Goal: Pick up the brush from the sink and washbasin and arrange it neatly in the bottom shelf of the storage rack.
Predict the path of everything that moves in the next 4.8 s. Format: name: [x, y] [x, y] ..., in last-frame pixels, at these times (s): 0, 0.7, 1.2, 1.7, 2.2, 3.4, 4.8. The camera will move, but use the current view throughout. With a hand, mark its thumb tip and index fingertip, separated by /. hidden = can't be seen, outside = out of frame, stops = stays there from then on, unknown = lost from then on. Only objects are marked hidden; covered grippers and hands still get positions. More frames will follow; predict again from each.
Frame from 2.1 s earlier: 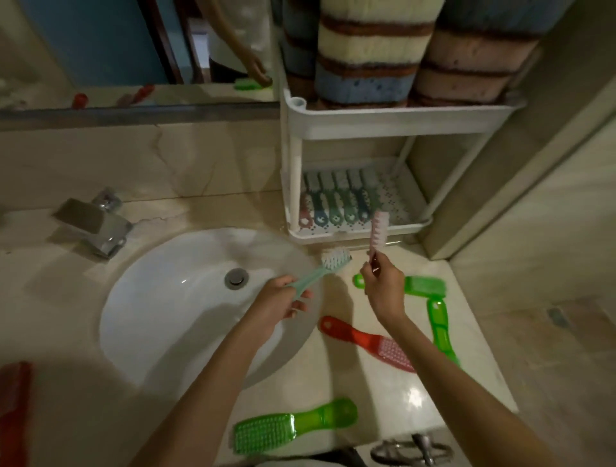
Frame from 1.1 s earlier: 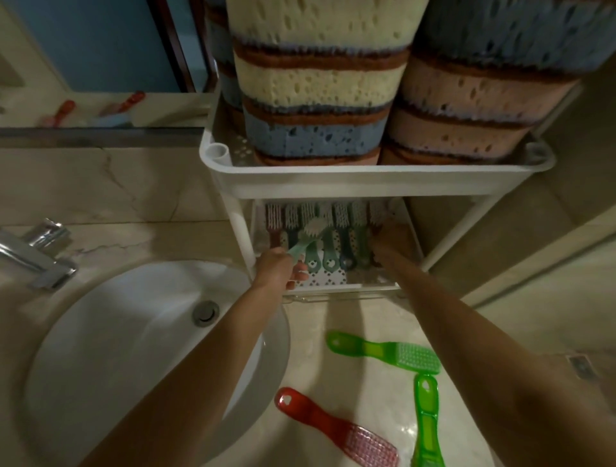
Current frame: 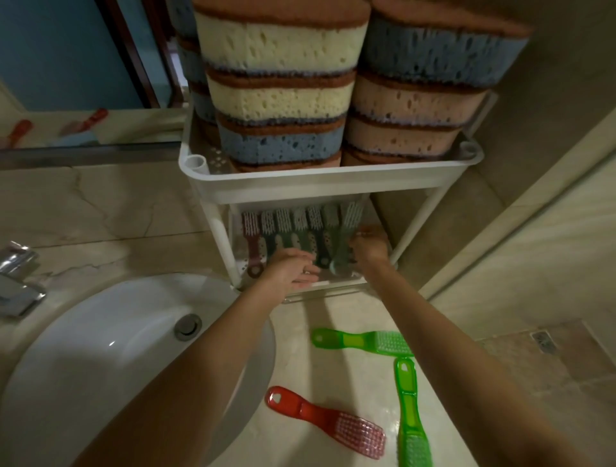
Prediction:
small mint green brush: [345, 237] [363, 221] [363, 226] [364, 233] stops
small pink brush: hidden hidden hidden hidden outside outside [41, 348]
small mint green brush: hidden hidden hidden hidden outside outside [127, 345]
left hand: [308, 260]/[316, 260] [300, 254]/[310, 258] [311, 282]/[306, 279] [291, 284]/[290, 276] outside/[14, 414] outside [81, 340]/[91, 336]
right hand: [353, 239]/[353, 236] [351, 224]/[378, 218] [351, 245]/[359, 227] [340, 260]/[341, 243] [73, 395]/[63, 381] outside [210, 343]/[212, 344]

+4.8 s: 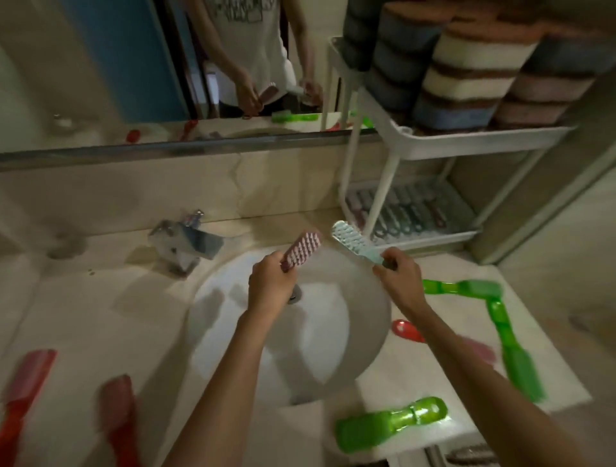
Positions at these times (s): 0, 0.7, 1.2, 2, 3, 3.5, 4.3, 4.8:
small pink brush: [295, 257] [373, 239] [380, 242] [433, 225] [444, 232] stops
small mint green brush: [363, 247] [408, 230] [405, 234] hidden hidden [396, 239] hidden hidden
large red brush: [445, 341] [445, 341] [445, 341] [445, 341] [445, 341] [444, 347] [298, 356] [309, 329]
large green brush: [393, 423] [393, 423] [393, 423] [393, 423] [393, 423] [393, 423] [381, 422] [398, 318]
left hand: [291, 264]/[290, 265] [354, 249]/[351, 251] [365, 247]/[364, 254] [420, 225]/[415, 222] [415, 235]/[417, 228] [382, 321]/[379, 320] [283, 389]/[296, 388] [303, 363]/[307, 351]
right hand: [375, 269]/[378, 269] [410, 233]/[399, 230] [405, 235]/[388, 236] [462, 224]/[447, 208] [460, 252]/[449, 235] [436, 342]/[422, 330] [377, 452]/[337, 400] [386, 341]/[364, 309]

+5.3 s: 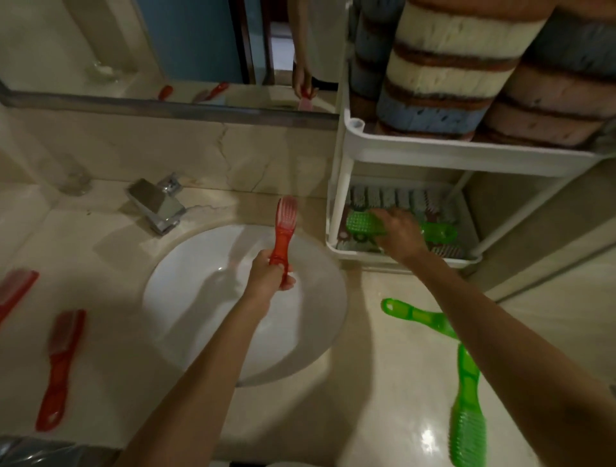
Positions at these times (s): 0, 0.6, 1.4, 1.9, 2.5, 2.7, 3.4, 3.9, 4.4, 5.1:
large red brush: [283, 241] [284, 246] [324, 288] [399, 229] [375, 220] stops
large green brush: [400, 228] [378, 238] stops
large green brush: [430, 319] [430, 319] [430, 319] [430, 319] [430, 319] [430, 319] [431, 320] [431, 321] [385, 347] [247, 321]
left hand: [277, 264]/[283, 255] [280, 268]/[286, 260] [311, 319]/[317, 310] [370, 254]/[367, 241] [371, 255]/[361, 229] [371, 255]/[361, 229] [364, 244]/[370, 224] [371, 317]/[375, 306] [346, 350]/[345, 338] [229, 371]/[232, 372]
right hand: [377, 241]/[371, 211] [363, 235]/[346, 219] [337, 292]/[335, 289] [406, 221]/[400, 220] [365, 210]/[360, 214] [368, 216]/[359, 213] [404, 242]/[393, 216] [431, 334]/[426, 309] [372, 368]/[360, 344] [248, 334]/[244, 328]

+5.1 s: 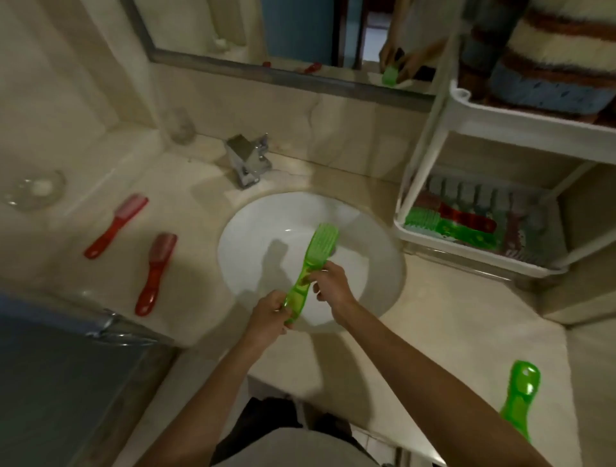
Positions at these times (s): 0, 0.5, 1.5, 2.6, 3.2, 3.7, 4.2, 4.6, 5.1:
large green brush: [310, 272] [241, 266] [418, 276] [484, 219] [483, 217] [487, 213] [477, 211] stops
large red brush: [155, 272] [177, 269] [376, 245] [415, 213] [410, 218] [426, 220] [463, 240] stops
left hand: [286, 309]/[290, 309] [167, 275]/[146, 252] [370, 247]/[365, 237] [453, 206]/[441, 187] [445, 211]/[436, 192] [453, 213]/[450, 194] [491, 232]/[503, 219] [479, 231]/[488, 220] [484, 237]/[495, 220]
right hand: [310, 282]/[308, 275] [242, 266]/[234, 264] [418, 282]/[412, 274] [489, 216]/[486, 217] [490, 207]/[488, 207] [492, 222]/[493, 218] [550, 241]/[551, 227] [533, 242]/[528, 238] [539, 252]/[533, 245]

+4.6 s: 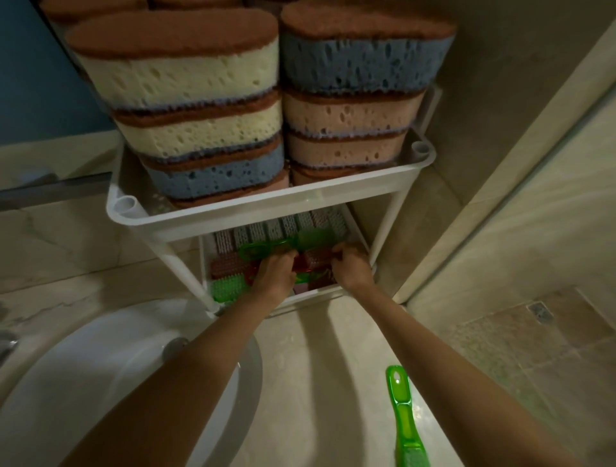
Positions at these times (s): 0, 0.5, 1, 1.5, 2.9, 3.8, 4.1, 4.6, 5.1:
large green brush: [405, 427] [405, 427] [405, 427] [405, 427] [193, 414] outside outside outside [53, 461]
large red brush: [298, 264] [300, 263] [307, 260] [302, 260] [334, 246] stops
left hand: [293, 269]/[297, 251] [299, 276]/[302, 250] [307, 270]/[312, 244] [292, 268]/[298, 252] outside outside outside outside outside
right hand: [338, 258]/[335, 251] [344, 268]/[340, 258] [342, 269]/[339, 257] [343, 271]/[343, 249] [189, 396]/[189, 399] outside outside outside outside/[35, 445]

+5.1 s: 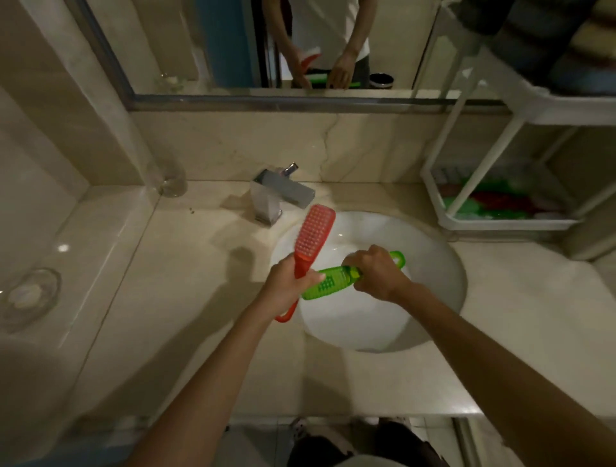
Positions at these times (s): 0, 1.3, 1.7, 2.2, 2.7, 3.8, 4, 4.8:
large green brush: [353, 274] [528, 184] [495, 184] [486, 184] [520, 175] [499, 186] [486, 185] [493, 186]
large red brush: [303, 262] [474, 224] [465, 221] [469, 221] [489, 215] [516, 187] [507, 187] [507, 188]
left hand: [323, 274]/[313, 267] [497, 225]/[503, 230] [483, 224]/[482, 227] [481, 226]/[487, 229] [497, 210]/[494, 205] [506, 195]/[484, 177] [500, 193]/[473, 180] [489, 195]/[480, 212]
right hand: [354, 277]/[342, 262] [524, 199]/[516, 194] [498, 194]/[497, 186] [502, 202]/[496, 196] [534, 213]/[517, 195] [518, 187]/[524, 197] [509, 188]/[512, 197] [519, 200]/[519, 201]

